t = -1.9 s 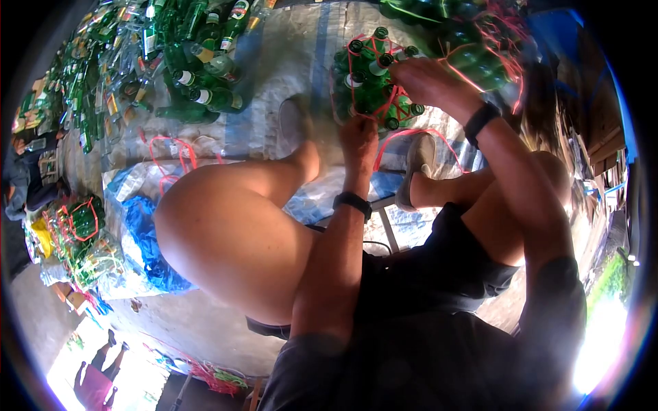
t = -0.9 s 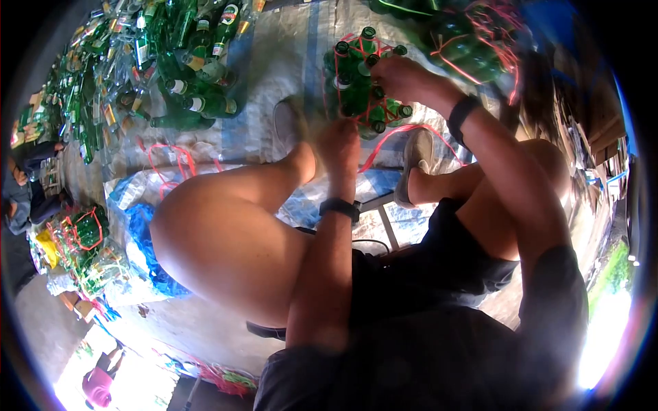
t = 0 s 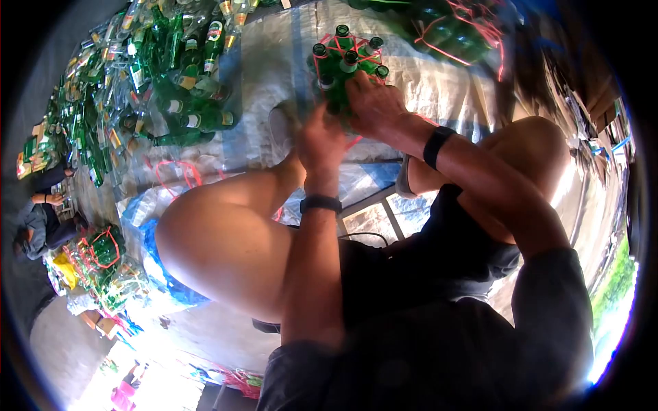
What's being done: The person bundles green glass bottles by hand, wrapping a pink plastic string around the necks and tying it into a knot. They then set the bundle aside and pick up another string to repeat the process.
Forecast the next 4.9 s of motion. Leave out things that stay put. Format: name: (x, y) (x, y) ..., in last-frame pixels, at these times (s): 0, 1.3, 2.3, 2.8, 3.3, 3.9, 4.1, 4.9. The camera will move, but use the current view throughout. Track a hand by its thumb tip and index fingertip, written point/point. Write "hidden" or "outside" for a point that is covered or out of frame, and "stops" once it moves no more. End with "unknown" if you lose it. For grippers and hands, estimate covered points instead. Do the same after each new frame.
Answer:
pink plastic string: (347, 132) (349, 106) (371, 111) (375, 132) (380, 132) (370, 135) (367, 137) (362, 143)
left hand: (338, 112)/(328, 96) (328, 115)/(326, 101) (368, 130)/(362, 112) (366, 131)/(360, 127) (369, 114)/(363, 117) (350, 110)/(348, 109) (348, 113)/(345, 111) (337, 119)/(336, 116)
right hand: (352, 108)/(355, 89) (387, 79)/(376, 59) (373, 85)/(347, 68) (369, 116)/(358, 95) (368, 106)/(361, 93) (366, 112)/(357, 96) (366, 115)/(357, 98) (368, 107)/(355, 95)

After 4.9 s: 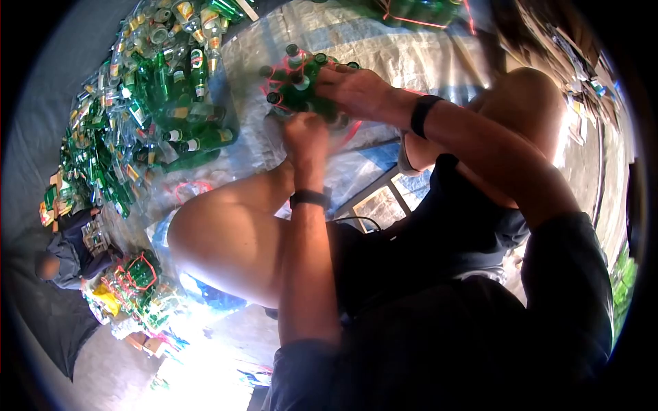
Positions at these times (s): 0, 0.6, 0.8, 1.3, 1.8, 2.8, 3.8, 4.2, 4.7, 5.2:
pink plastic string: (344, 132) (342, 139) (342, 137) (335, 133) (331, 125) (319, 114) (328, 102) (329, 98) stops
left hand: (314, 115)/(314, 112) (317, 120)/(315, 119) (323, 121)/(318, 119) (322, 119)/(317, 114) (321, 113)/(317, 112) (310, 107)/(316, 105) (327, 109)/(327, 111) (324, 108)/(326, 110) stops
right hand: (337, 97)/(321, 89) (334, 97)/(319, 89) (332, 98)/(316, 91) (335, 104)/(323, 103) (330, 110)/(320, 110) (327, 104)/(324, 107) (338, 88)/(331, 75) (343, 70)/(331, 68) (339, 62)/(329, 61) (339, 61)/(328, 61)

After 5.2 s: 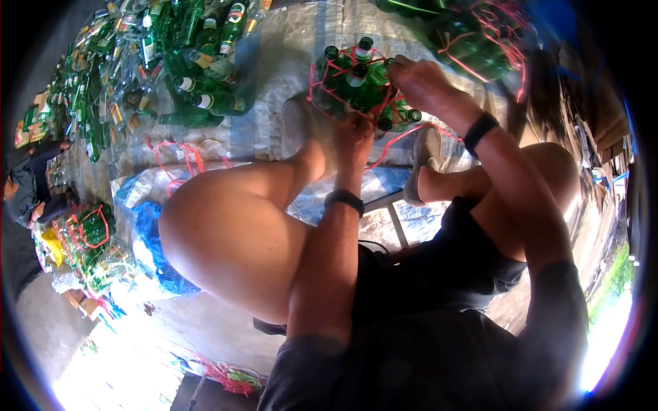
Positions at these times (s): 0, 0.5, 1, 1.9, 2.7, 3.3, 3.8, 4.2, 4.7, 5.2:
pink plastic string: (381, 106) (377, 108) (375, 109) (374, 113) (361, 119) (365, 115) (362, 130) (342, 125) (335, 122) (344, 128)
left hand: (366, 117)/(369, 114) (364, 118)/(366, 116) (362, 120)/(362, 121) (361, 118)/(361, 121) (354, 117)/(353, 122) (354, 116)/(351, 119) (363, 96)/(362, 98) (356, 90)/(355, 89) (351, 88)/(344, 91) (348, 83)/(343, 84)
right hand: (407, 78)/(398, 72) (398, 77)/(394, 73) (404, 87)/(391, 82) (386, 103)/(380, 94) (364, 117)/(381, 83) (368, 112)/(381, 84) (368, 106)/(377, 88) (372, 107)/(381, 93) stops

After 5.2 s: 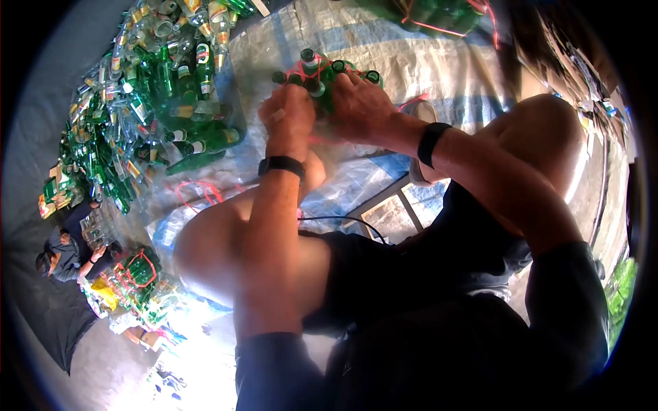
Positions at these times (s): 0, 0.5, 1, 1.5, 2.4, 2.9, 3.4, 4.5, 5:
pink plastic string: (317, 138) (330, 147) (323, 129) (334, 119) (330, 119) (326, 125) (337, 114) (336, 104) (344, 107)
left hand: (306, 95)/(303, 97) (306, 111)/(305, 113) (305, 120)/(310, 122) (307, 114)/(310, 114) (306, 117)/(311, 121) (302, 121)/(308, 129) (308, 116)/(313, 124) (327, 118)/(330, 120) (336, 116)/(344, 119)
right hand: (338, 110)/(341, 92) (338, 110)/(338, 91) (339, 113)/(332, 82) (341, 127)/(346, 117) (343, 132)/(335, 119) (346, 134)/(341, 114) (366, 108)/(375, 94) (374, 84)/(383, 77) (375, 67)/(377, 59)

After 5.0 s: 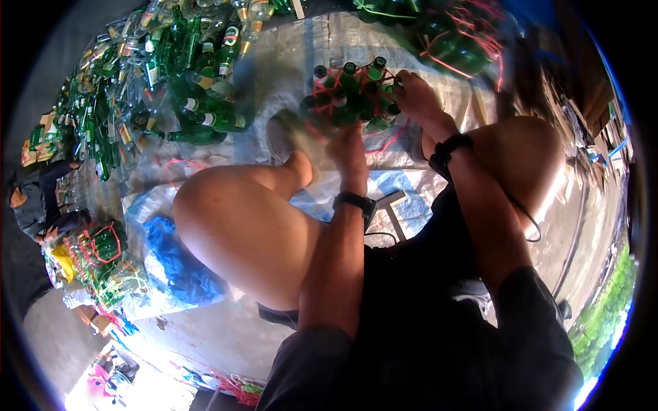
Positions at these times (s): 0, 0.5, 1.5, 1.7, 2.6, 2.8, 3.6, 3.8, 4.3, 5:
pink plastic string: (362, 113) (363, 115) (349, 125) (348, 125) (341, 125) (341, 125) (353, 108) (352, 107) (346, 103) (342, 104)
left hand: (354, 119)/(358, 124) (360, 120)/(359, 121) (351, 125)/(350, 124) (351, 122)/(347, 121) (342, 118)/(338, 124) (341, 114)/(341, 125) (340, 112)/(347, 123) stops
right hand: (397, 84)/(400, 79) (397, 86)/(400, 80) (366, 109)/(358, 108) (360, 112)/(350, 112) (356, 114)/(353, 111) (355, 114)/(349, 110) (352, 82)/(350, 79) (341, 81)/(339, 78) (338, 78)/(334, 79) (332, 80)/(328, 80)

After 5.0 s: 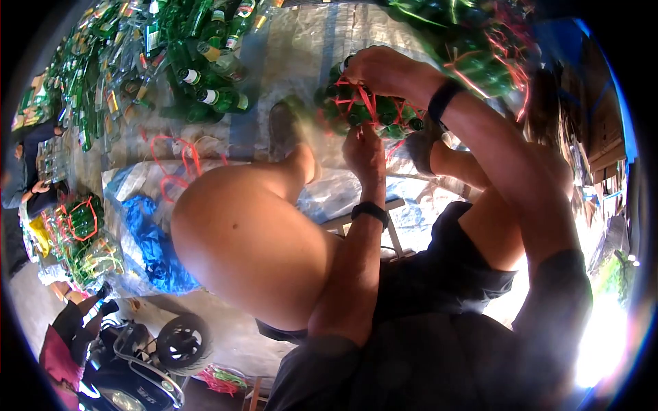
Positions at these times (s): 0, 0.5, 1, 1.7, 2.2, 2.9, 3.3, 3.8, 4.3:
pink plastic string: (368, 105) (369, 109) (366, 112) (364, 125) (362, 127) (363, 127) (363, 126) (368, 120) (371, 126)
left hand: (365, 118)/(368, 125) (365, 119)/(367, 130) (361, 131)/(362, 128) (360, 125)/(357, 138) (361, 126)/(358, 139) (356, 128)/(355, 138) (358, 127)/(354, 131) (359, 129)/(357, 132) (376, 149)/(369, 154)
right hand: (362, 77)/(358, 76) (358, 80)/(357, 75) (368, 76)/(364, 79) (371, 114)/(365, 80) (370, 114)/(368, 81) (368, 113)/(367, 80) (368, 113)/(368, 82) (367, 130)/(370, 125) (367, 132)/(366, 140)

